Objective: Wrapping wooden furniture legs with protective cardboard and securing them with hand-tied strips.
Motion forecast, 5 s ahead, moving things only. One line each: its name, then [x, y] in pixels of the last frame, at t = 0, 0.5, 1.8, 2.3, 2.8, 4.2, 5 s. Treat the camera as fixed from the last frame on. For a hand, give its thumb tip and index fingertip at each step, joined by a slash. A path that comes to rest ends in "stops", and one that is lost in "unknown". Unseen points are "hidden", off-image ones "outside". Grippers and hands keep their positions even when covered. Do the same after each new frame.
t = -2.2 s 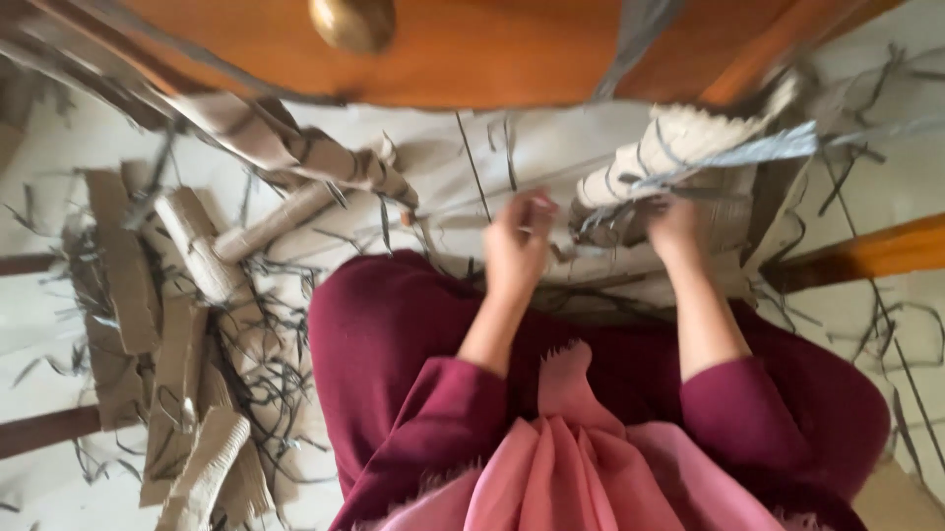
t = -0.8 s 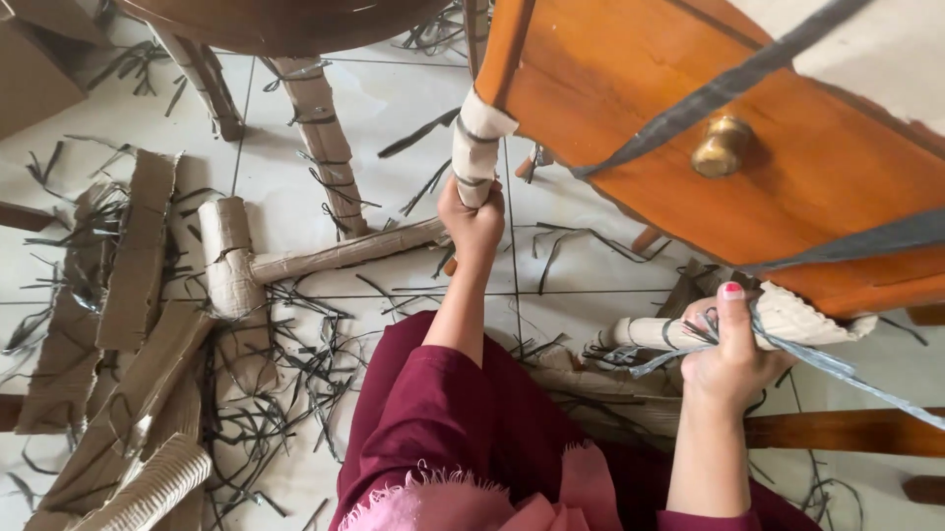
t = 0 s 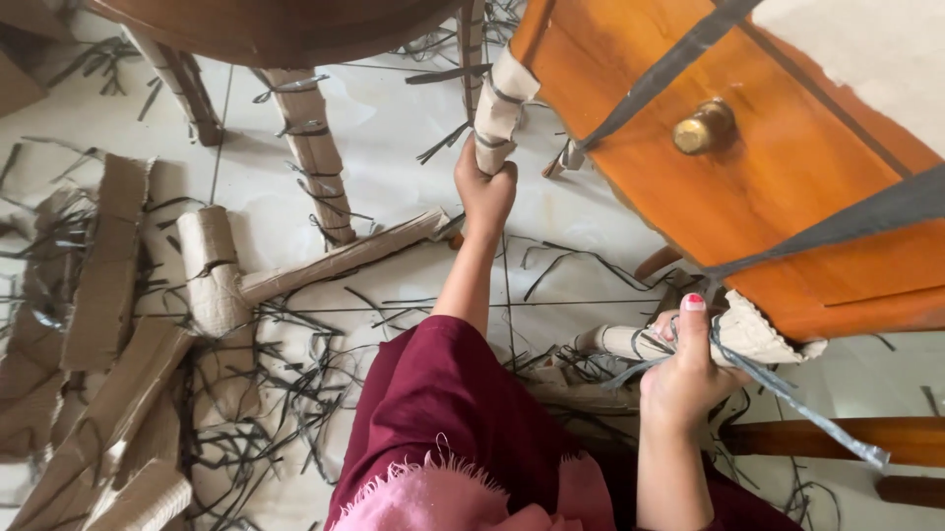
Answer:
orange wooden side table with drawer: [753, 133] [759, 129] [745, 244] [780, 186] [824, 192] [865, 166] [784, 231]
left hand: [503, 172]/[499, 134] [675, 376]/[667, 303] [568, 362]/[560, 335] [566, 381]/[551, 387] [558, 357]/[550, 360] [551, 265]/[544, 258] [563, 466]/[570, 422]
right hand: [704, 295]/[733, 297] [669, 345]/[689, 320] [708, 365]/[768, 327] [798, 290]/[803, 316] [801, 330]/[821, 338] [768, 322]/[802, 325] [602, 426]/[611, 402]

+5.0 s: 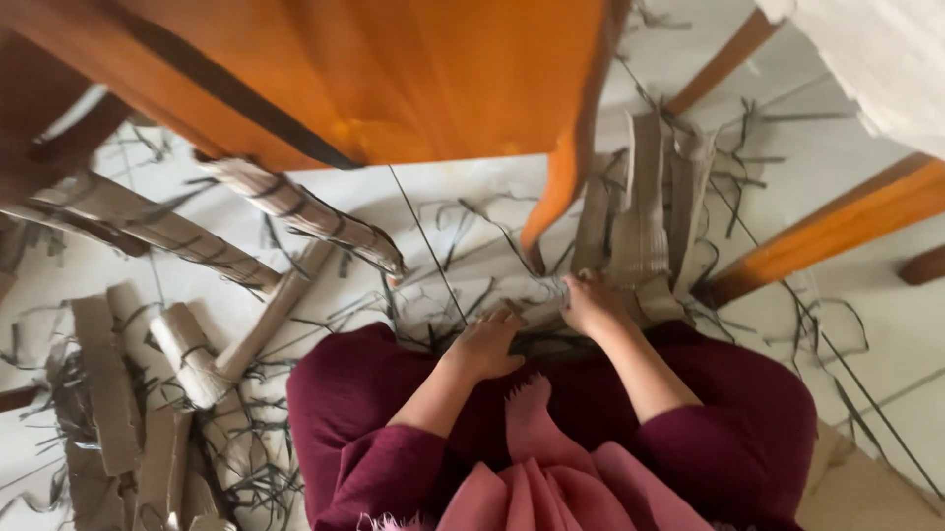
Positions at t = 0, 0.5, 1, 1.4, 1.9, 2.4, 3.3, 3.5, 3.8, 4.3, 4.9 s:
corrugated cardboard piece: [539, 310] [535, 308] [514, 288] [494, 262] [470, 257] [498, 303] [550, 206] [562, 211] [551, 202] [550, 191] [546, 192]
dark gray tying strip: hidden hidden hidden [511, 275] [471, 249] [499, 283] hidden hidden hidden [584, 258] [582, 228]
left hand: [522, 361]/[520, 322] [542, 364]/[543, 333] [485, 278]/[479, 247] [477, 273]/[476, 264] [477, 280]/[476, 280] [492, 305]/[481, 284] [535, 176]/[521, 172] [541, 174]/[524, 164] [539, 168]/[520, 160] [538, 154]/[532, 144] [542, 144]/[517, 131]
right hand: [564, 309]/[566, 284] [573, 314]/[564, 305] [558, 285]/[550, 277] [535, 276]/[540, 257] [483, 267]/[497, 255] [492, 298]/[497, 282] [622, 247]/[631, 229] [631, 223]/[628, 213] [600, 172]/[613, 144] [539, 156]/[562, 134] [551, 158]/[574, 125]

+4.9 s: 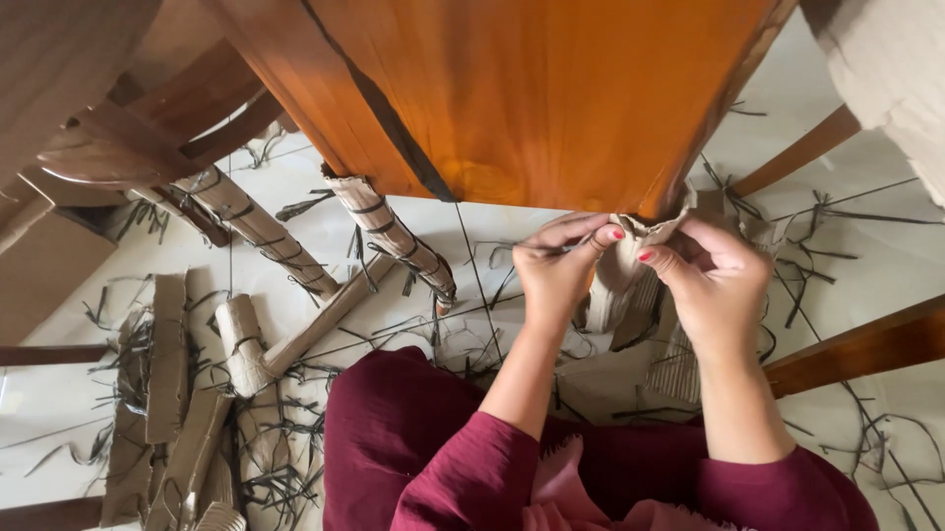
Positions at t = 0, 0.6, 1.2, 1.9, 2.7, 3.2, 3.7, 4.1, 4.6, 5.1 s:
dark gray tying strip: [662, 313] [664, 285] [656, 290] [644, 285] [658, 278] [639, 264] [637, 267] [625, 272] stops
left hand: [628, 230]/[605, 214] [638, 269]/[651, 254] [644, 280]/[659, 257] [642, 285]/[651, 262] [627, 275]/[643, 256] [611, 290]/[631, 281] [617, 305]/[626, 291] [615, 284]/[625, 286] [593, 271]/[608, 276] [579, 262]/[589, 264]
right hand: [638, 244]/[663, 219] [667, 254]/[678, 239] [644, 360]/[633, 339] [656, 297]/[673, 264] [677, 295]/[688, 288] [648, 294]/[649, 265] [648, 288]/[661, 247] [653, 293]/[666, 279] [669, 281]/[685, 292] [688, 284]/[687, 284]

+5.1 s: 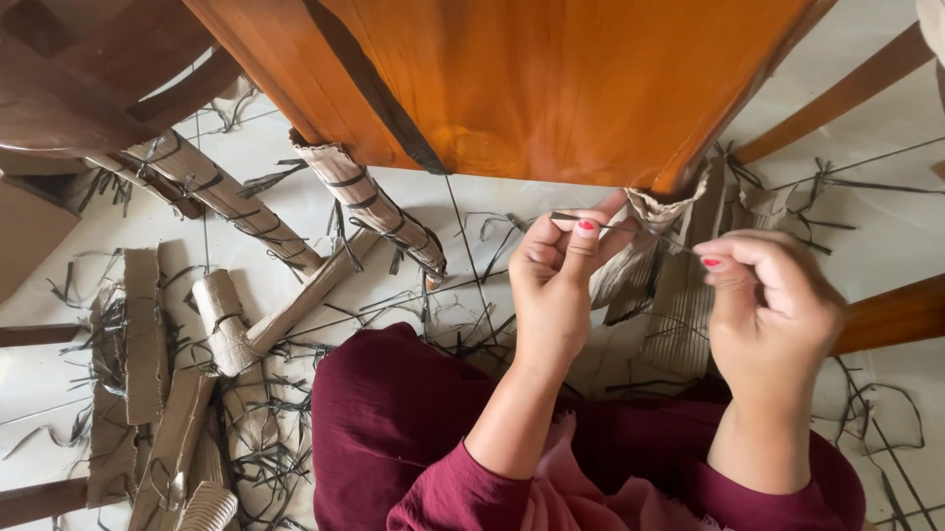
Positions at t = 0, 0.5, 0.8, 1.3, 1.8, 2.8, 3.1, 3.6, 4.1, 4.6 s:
dark gray tying strip: [644, 229] [634, 221] [639, 222] [638, 213] [638, 219] [651, 222] [645, 215] [646, 214] [639, 217] [634, 210]
left hand: [591, 226]/[603, 228] [568, 214]/[577, 215] [559, 214]/[570, 214] [632, 245]/[615, 209] [654, 232]/[645, 234] [647, 237]/[663, 217] [642, 234]/[637, 172] [633, 225]/[628, 200] [652, 241]/[575, 188] [636, 237]/[573, 217]
right hand: [711, 249]/[711, 250] [695, 267]/[688, 273] [686, 210]/[697, 227] [669, 203]/[697, 218] [665, 204]/[690, 219] [682, 221]/[680, 225] [677, 220]/[669, 218] [686, 216]/[660, 228] [674, 221]/[663, 230] [645, 226]/[655, 229]

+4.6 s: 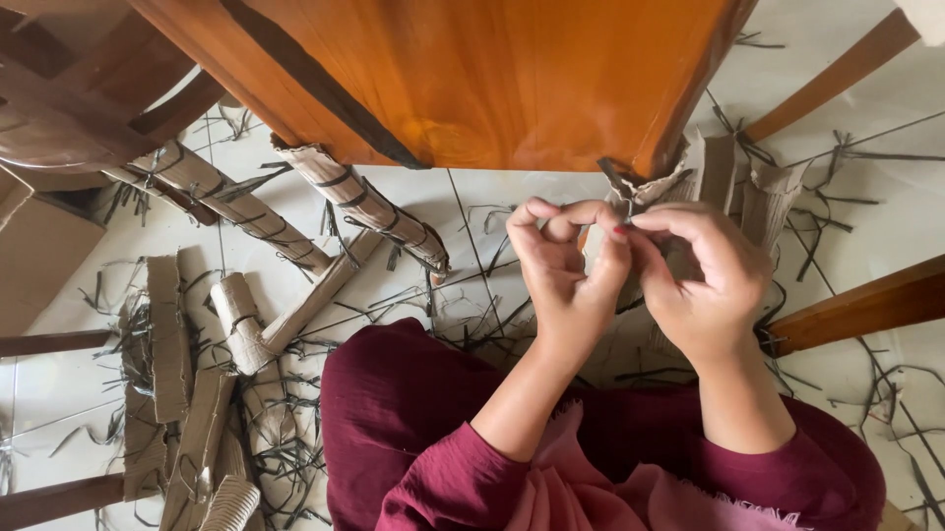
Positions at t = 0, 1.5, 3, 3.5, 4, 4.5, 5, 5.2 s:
corrugated cardboard piece: [628, 221] [628, 221] [628, 221] [628, 221] [622, 218] [624, 199] stops
dark gray tying strip: hidden hidden [540, 285] [593, 280] [633, 248] [590, 212] [593, 217] [549, 248]
left hand: [620, 227]/[556, 210] [527, 365]/[526, 350] [521, 319]/[532, 291] [543, 308]/[551, 297] [613, 240]/[589, 211] [591, 194]/[578, 182] [592, 201]/[587, 193] [589, 220]/[584, 212]
right hand: [625, 216]/[634, 218] [532, 315]/[545, 282] [550, 301]/[555, 299] [648, 297]/[648, 298] [656, 232]/[650, 221] [595, 225]/[616, 202] [587, 218]/[613, 221] [586, 216]/[610, 214]

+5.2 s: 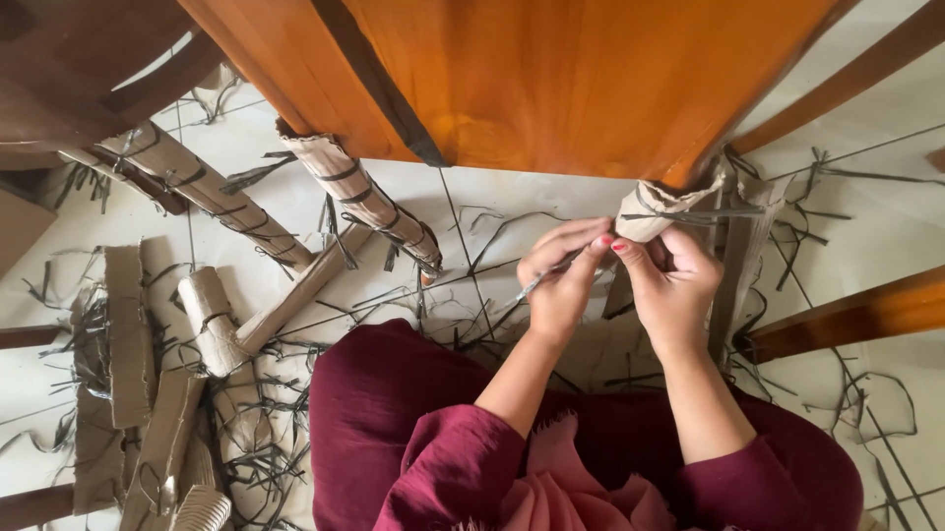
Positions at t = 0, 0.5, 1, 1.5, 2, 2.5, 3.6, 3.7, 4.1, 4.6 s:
dark gray tying strip: [569, 263] [646, 273] [671, 263] [650, 265] [625, 252] [620, 245] [611, 240] [618, 244] [616, 244] [634, 257]
left hand: [611, 237]/[607, 229] [637, 252]/[639, 252] [626, 248]/[648, 255] [626, 260]/[639, 248] [614, 268]/[637, 274] [619, 268]/[636, 274] [564, 229]/[575, 243] [566, 229]/[574, 239] [593, 257]/[600, 250] [611, 252]/[617, 272]
right hand: [608, 232]/[630, 231] [650, 263]/[648, 275] [642, 287]/[637, 284] [667, 268]/[666, 253] [640, 263]/[631, 254] [643, 256]/[644, 249] [695, 237]/[677, 227] [694, 236]/[678, 224] [698, 231]/[681, 206] [678, 296]/[660, 275]

